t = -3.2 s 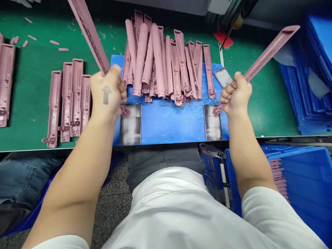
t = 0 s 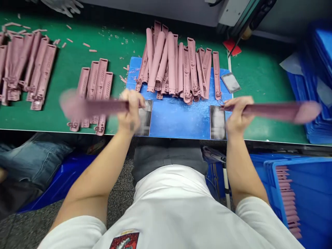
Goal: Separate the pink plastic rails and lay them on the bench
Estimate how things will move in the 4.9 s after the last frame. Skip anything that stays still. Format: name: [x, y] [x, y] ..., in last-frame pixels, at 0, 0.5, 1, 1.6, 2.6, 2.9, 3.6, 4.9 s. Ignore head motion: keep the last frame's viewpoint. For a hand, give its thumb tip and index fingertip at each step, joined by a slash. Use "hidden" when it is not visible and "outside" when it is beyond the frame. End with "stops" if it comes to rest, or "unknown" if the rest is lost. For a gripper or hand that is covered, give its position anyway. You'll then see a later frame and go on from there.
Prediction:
pink plastic rail: [101, 107] [131, 139] [64, 98] [88, 81] [89, 87] [87, 97] [126, 62] [123, 52]
pink plastic rail: [270, 111] [231, 134] [250, 121] [274, 105] [275, 105] [277, 108] [248, 71] [269, 66]
left hand: [133, 80]/[133, 100] [130, 131]/[132, 117] [103, 90]/[104, 98] [98, 68]/[107, 86] [103, 73]/[107, 86] [106, 75]/[109, 93] [136, 66]/[130, 72] [140, 64]/[130, 85]
right hand: [246, 99]/[230, 108] [234, 132]/[235, 122] unknown

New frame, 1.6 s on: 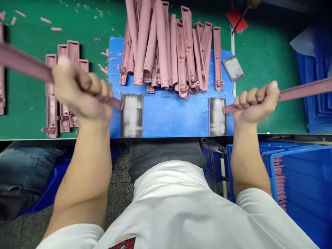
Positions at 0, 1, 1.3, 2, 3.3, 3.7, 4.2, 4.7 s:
pink plastic rail: [47, 74] [52, 83] [51, 98] [101, 43] [89, 27] [63, 27] [102, 50] [78, 70]
pink plastic rail: [285, 95] [287, 95] [290, 99] [258, 52] [291, 44] [299, 50] [245, 72] [268, 88]
left hand: [59, 54]/[77, 81] [70, 61]/[78, 81] [74, 64]/[82, 90] [115, 50]/[109, 59] [118, 47]/[110, 77] [110, 51]/[110, 86] [127, 60]/[118, 88] [119, 88]/[114, 115]
right hand: [279, 75]/[263, 94] [280, 64]/[259, 89] [273, 65]/[256, 92] [234, 60]/[234, 74] [263, 57]/[244, 87] [265, 62]/[245, 92] [232, 73]/[230, 97] [231, 99]/[235, 118]

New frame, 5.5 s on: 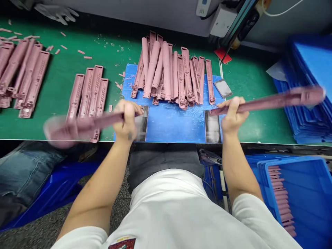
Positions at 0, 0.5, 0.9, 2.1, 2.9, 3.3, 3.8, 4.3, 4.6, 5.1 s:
pink plastic rail: [99, 122] [139, 103] [182, 71] hidden hidden hidden hidden hidden hidden hidden
pink plastic rail: [267, 103] [264, 116] [190, 73] hidden hidden hidden hidden hidden hidden hidden
pink plastic rail: [74, 100] [74, 100] [74, 100] [71, 100] [71, 97] [83, 75] [81, 107] [95, 76] [100, 80] [115, 78]
pink plastic rail: [101, 104] [101, 104] [101, 104] [78, 76] [268, 119] [252, 105] [260, 118] [242, 100] [254, 96] [240, 92]
left hand: [131, 104]/[135, 117] [174, 82]/[176, 77] [172, 80]/[181, 74] [71, 111]/[72, 109] [117, 100]/[116, 109] [104, 73]/[111, 95] [87, 59]/[115, 88] [94, 77]/[104, 97] [119, 72]/[127, 87] [121, 75]/[118, 87]
right hand: [234, 97]/[222, 109] [234, 83]/[221, 82] [194, 73]/[187, 69] [97, 88]/[113, 89] [252, 105]/[247, 118] [254, 96]/[247, 111] [253, 95]/[246, 111] [259, 88]/[243, 102] [262, 95]/[248, 107] [238, 83]/[235, 92]

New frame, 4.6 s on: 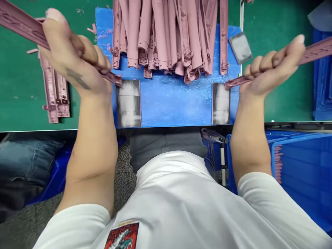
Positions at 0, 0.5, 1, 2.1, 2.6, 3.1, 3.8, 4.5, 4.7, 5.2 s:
pink plastic rail: [47, 38] [76, 37] [77, 30] [52, 130] [58, 113] [69, 171] [88, 129] [25, 108] [41, 24] [41, 77]
pink plastic rail: [290, 60] [268, 56] [279, 44] [304, 110] [304, 124] [297, 155] [276, 126] [292, 79] [298, 61] [305, 86]
left hand: [79, 23]/[102, 54] [89, 32]/[87, 53] [91, 26]/[88, 47] [89, 69]/[103, 105] [109, 102]/[112, 127] [102, 111]/[104, 136] [95, 144]/[126, 139] [101, 86]/[98, 93] [92, 53]/[92, 79] [81, 50]/[79, 82]
right hand: [302, 60]/[276, 80] [266, 41]/[259, 57] [265, 41]/[262, 55] [285, 72]/[261, 100] [272, 111]/[251, 124] [274, 121]/[249, 126] [262, 132]/[245, 133] unknown

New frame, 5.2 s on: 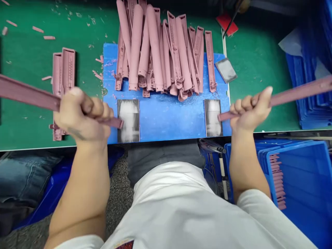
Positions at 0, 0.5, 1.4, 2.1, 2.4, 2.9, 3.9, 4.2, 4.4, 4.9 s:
pink plastic rail: [49, 101] [90, 57] [49, 65] [77, 54] [75, 200] [69, 163] [59, 89] [35, 108] [68, 197] [170, 56]
pink plastic rail: [280, 98] [250, 60] [275, 66] [262, 65] [270, 162] [249, 131] [271, 99] [288, 83] [275, 170] [199, 49]
left hand: [86, 76]/[81, 101] [112, 74]/[102, 84] [82, 66]/[88, 88] [108, 72]/[101, 98] [103, 149]/[111, 154] unknown
right hand: [279, 69]/[254, 95] [239, 62]/[237, 84] [269, 55]/[246, 81] [267, 62]/[241, 88] [249, 129]/[236, 133] [234, 106]/[220, 111] [235, 105]/[232, 118] [254, 83]/[234, 96] [254, 148]/[237, 146] [190, 36]/[187, 31]

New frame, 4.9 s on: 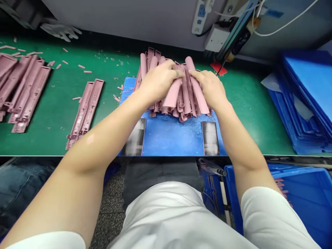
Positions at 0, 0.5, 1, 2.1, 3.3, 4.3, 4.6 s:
pink plastic rail: [175, 90] [180, 84] stops
pink plastic rail: [197, 86] [189, 84] stops
pink plastic rail: [81, 113] [81, 113] [81, 105] [148, 137] [59, 101] [14, 67] [9, 70]
pink plastic rail: [91, 109] [91, 109] [92, 102] [154, 133] [131, 138] [230, 135] [228, 110]
bunch of pink plastic rails: [23, 89] [23, 89] [23, 89] [16, 86] [68, 126] stops
left hand: [180, 77]/[178, 76] [159, 111]/[170, 103] [94, 133]/[92, 123] [29, 89]/[16, 83] [68, 110]/[73, 122] [61, 87]/[79, 101] [53, 80]/[77, 105]
right hand: [191, 79]/[189, 74] [176, 110]/[177, 94] [136, 139]/[133, 133] [145, 147]/[151, 143] [120, 141]/[132, 144] [204, 152]/[207, 149] [202, 138]/[204, 134]

